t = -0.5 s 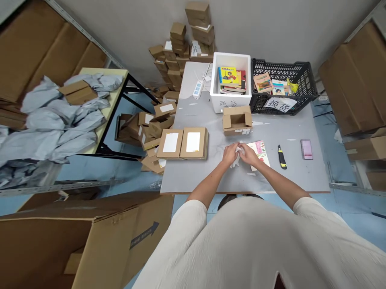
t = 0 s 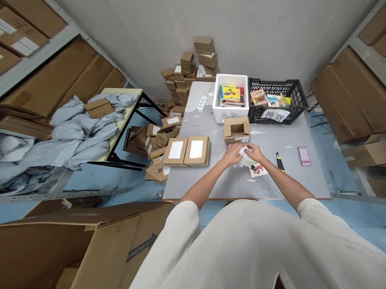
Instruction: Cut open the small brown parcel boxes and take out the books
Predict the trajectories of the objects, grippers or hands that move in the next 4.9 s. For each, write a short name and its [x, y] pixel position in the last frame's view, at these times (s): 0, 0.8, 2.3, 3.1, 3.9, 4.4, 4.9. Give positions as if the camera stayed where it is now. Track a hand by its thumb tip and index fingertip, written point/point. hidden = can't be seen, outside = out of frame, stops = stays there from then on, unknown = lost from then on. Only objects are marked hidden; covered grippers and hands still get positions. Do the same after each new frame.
crumpled white wrapping: [243, 153] [236, 122] [236, 128] stops
small pink and cream picture book: [258, 165] [258, 165] [258, 165] [256, 161] [253, 163] [238, 159] [241, 163]
left hand: [240, 154]/[246, 147] [233, 125]/[237, 123] [235, 137]/[240, 133] [250, 172]/[254, 168] [253, 169]/[251, 167] [236, 159]/[236, 157] unknown
right hand: [245, 150]/[241, 147] [238, 124]/[235, 122] [248, 133]/[242, 132] [263, 164]/[261, 161] [259, 160]/[258, 162] [246, 156]/[243, 159] [250, 168]/[249, 167]

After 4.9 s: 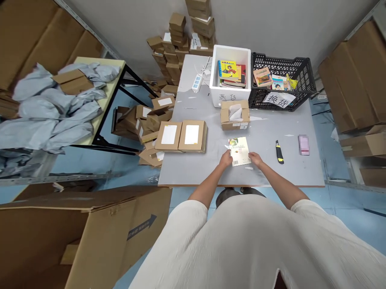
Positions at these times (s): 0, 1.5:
small pink and cream picture book: [239, 151] [224, 155]
right hand: [248, 156]/[247, 155] [235, 157]/[236, 156]

